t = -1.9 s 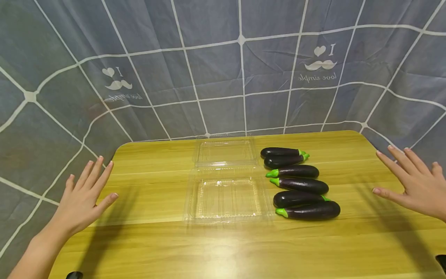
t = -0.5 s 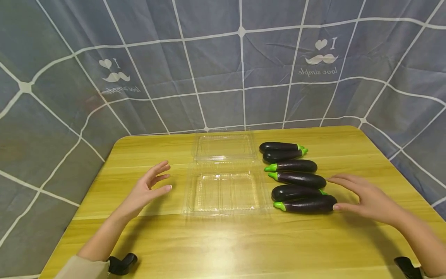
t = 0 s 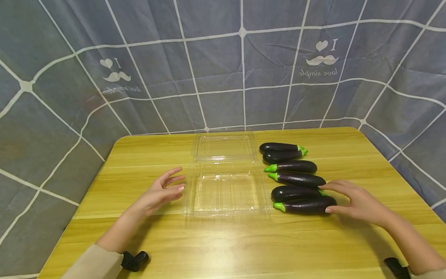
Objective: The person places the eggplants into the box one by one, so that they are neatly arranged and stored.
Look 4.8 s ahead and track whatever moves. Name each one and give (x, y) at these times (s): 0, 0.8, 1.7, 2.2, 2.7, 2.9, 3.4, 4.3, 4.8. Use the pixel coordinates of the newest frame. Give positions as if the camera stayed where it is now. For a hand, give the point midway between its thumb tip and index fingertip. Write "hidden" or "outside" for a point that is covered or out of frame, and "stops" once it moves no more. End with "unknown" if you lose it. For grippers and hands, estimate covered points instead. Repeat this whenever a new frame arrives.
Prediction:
purple eggplant with green stem: (306, 205) (306, 205) (306, 205) (306, 199) (305, 194) (302, 193) (287, 185) (255, 176) (240, 171)
right hand: (320, 201) (318, 207) (320, 206) (320, 201) (318, 196) (315, 193) (300, 185) (267, 175) (251, 170)

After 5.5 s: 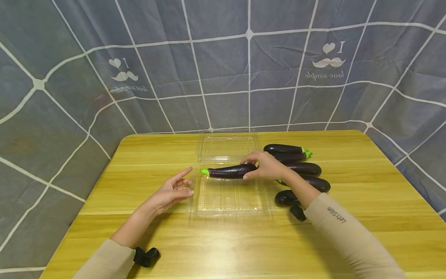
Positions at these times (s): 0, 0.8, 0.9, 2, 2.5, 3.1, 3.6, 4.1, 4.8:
right hand: (239, 171) (236, 178) (235, 179) (235, 178) (240, 173) (262, 176) (280, 183) (294, 188) (300, 194)

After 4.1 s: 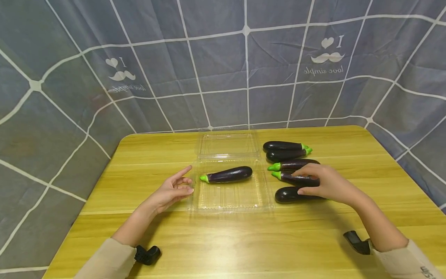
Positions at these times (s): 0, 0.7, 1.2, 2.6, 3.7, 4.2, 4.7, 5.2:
purple eggplant with green stem: (301, 195) (301, 195) (301, 194) (302, 195) (302, 195) (302, 190) (299, 185) (292, 184)
right hand: (293, 185) (300, 191) (301, 192) (300, 197) (301, 196) (302, 191) (298, 186) (291, 183)

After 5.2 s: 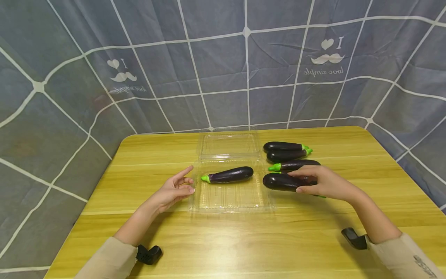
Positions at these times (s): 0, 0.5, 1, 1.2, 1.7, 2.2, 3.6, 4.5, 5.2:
purple eggplant with green stem: (292, 184) (282, 177) (264, 176) (256, 177) (242, 180) (233, 183) (227, 187) stops
right hand: (291, 184) (280, 177) (260, 177) (254, 177) (240, 180) (230, 182) (222, 188) (229, 187) (257, 182)

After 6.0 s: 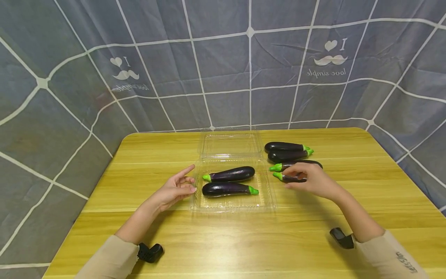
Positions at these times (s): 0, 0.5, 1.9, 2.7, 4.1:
right hand: (283, 182) (295, 180) (312, 179) (311, 182) (308, 172)

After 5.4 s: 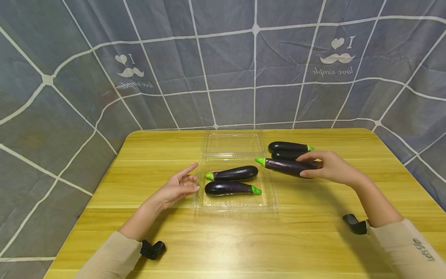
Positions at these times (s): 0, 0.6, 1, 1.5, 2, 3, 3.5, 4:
purple eggplant with green stem: (289, 167) (277, 169) (270, 172) (260, 178) (247, 183) (235, 196) (234, 199) (233, 200)
right hand: (298, 169) (286, 170) (279, 173) (268, 178) (257, 182) (244, 195) (241, 198) (239, 199)

